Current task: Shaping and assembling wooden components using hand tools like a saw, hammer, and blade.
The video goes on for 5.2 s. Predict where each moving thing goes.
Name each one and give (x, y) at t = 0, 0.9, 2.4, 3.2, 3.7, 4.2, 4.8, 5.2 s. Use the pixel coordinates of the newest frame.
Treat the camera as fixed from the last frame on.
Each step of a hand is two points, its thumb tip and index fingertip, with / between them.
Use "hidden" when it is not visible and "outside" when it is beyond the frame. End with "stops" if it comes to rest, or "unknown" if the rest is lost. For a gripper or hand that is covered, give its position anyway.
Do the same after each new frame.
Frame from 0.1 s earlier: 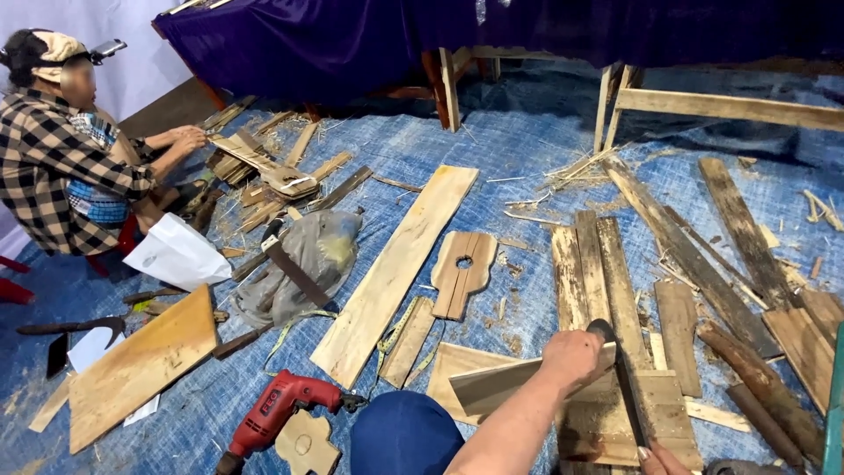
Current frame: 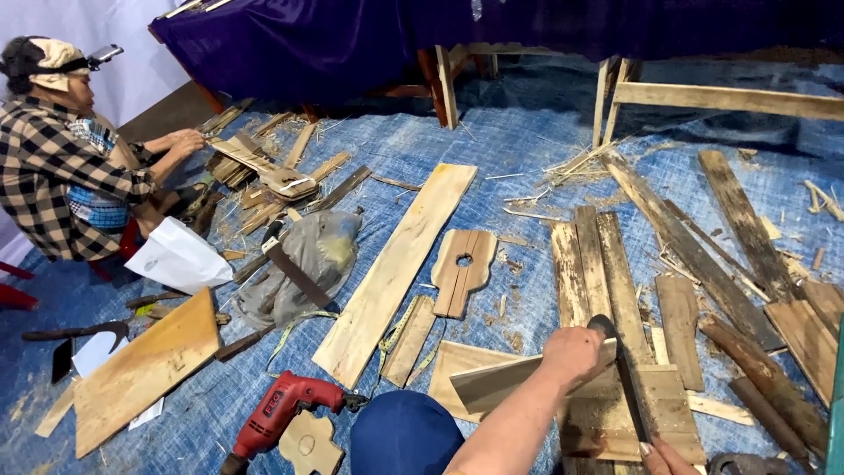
hooked machete with wooden handle: (638, 422) (641, 435) (654, 448) (641, 464) (642, 463) (643, 462) (653, 451) (647, 458)
thin rectangular wooden board: (524, 375) (524, 383) (515, 388) stops
left hand: (592, 341)/(590, 351) (591, 348)/(591, 357) (579, 373)/(584, 366) (599, 379)/(587, 364) (603, 379)/(582, 377) (595, 378)/(583, 371) (581, 375)/(585, 371) (586, 376)/(585, 367)
right hand: (645, 448)/(644, 437) (650, 461)/(645, 448) outside/(661, 452) outside/(645, 469) outside/(643, 466) outside/(645, 470) outside/(660, 455) outside/(652, 457)

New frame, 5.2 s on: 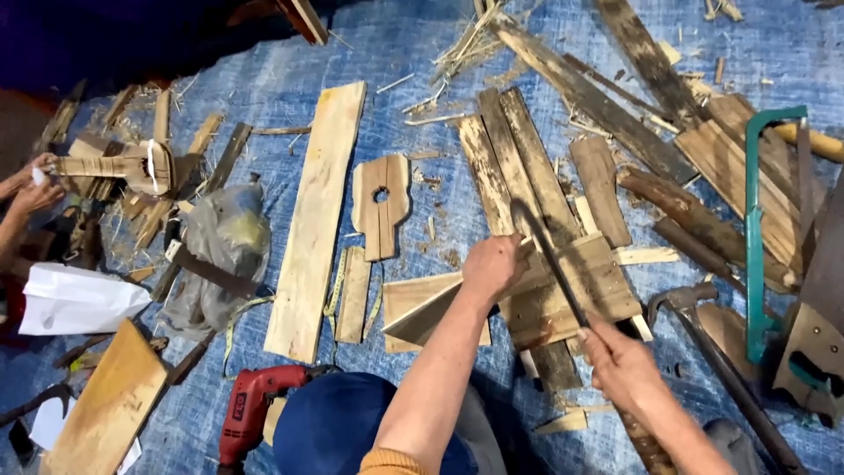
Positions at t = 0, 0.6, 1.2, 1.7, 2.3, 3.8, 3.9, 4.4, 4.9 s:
hooked machete with wooden handle: (580, 317) (582, 315) (580, 326) (581, 326) (581, 316) hidden hidden (631, 305) (669, 337)
thin rectangular wooden board: (452, 298) (451, 294) (455, 299) (454, 297) (452, 299) (574, 319) (573, 299) (504, 294) (487, 287)
left hand: (515, 260)/(513, 252) (519, 259)/(514, 248) (529, 259)/(522, 236) (531, 261)/(520, 250) (504, 267)/(510, 258) (573, 338)/(570, 193) (594, 418)/(594, 263) (490, 300)/(519, 267) (499, 283)/(500, 262)
right hand: (586, 339)/(585, 313) (589, 340)/(586, 307) (586, 349)/(588, 326) (588, 349)/(592, 328) (588, 341)/(588, 317) (623, 316)/(616, 331) (622, 315)/(618, 331) (608, 344)/(626, 313) (668, 366)/(689, 336)

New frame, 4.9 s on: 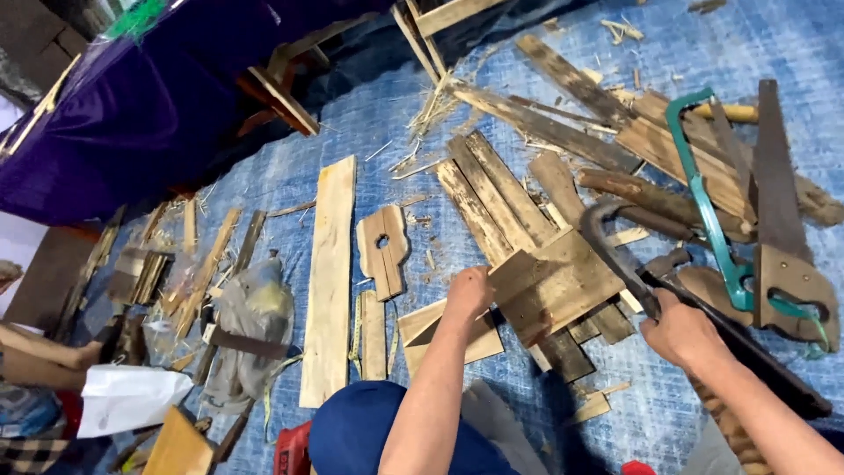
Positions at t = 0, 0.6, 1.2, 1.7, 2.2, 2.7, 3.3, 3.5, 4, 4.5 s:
hooked machete with wooden handle: (645, 298) (583, 303) (577, 310) (577, 291) (579, 289) (575, 296) (580, 294) (578, 315) (574, 297) (574, 309)
thin rectangular wooden board: (480, 296) (467, 292) stops
left hand: (489, 289)/(486, 272) (500, 270)/(481, 282) (486, 283)/(479, 283) (481, 276)/(475, 281) (484, 282)/(480, 281) (487, 288)/(481, 283) (490, 287)/(483, 283) (484, 279)/(481, 286) (497, 272)/(481, 282) (487, 282)/(480, 282)
right hand: (650, 323)/(662, 294) (585, 318)/(593, 305) (572, 316)/(570, 324) (577, 305)/(581, 327) (579, 303)/(586, 325) (575, 310)/(573, 325) (581, 310)/(589, 332) (573, 322)/(584, 317) (576, 315)/(575, 328) (575, 317)/(572, 333)

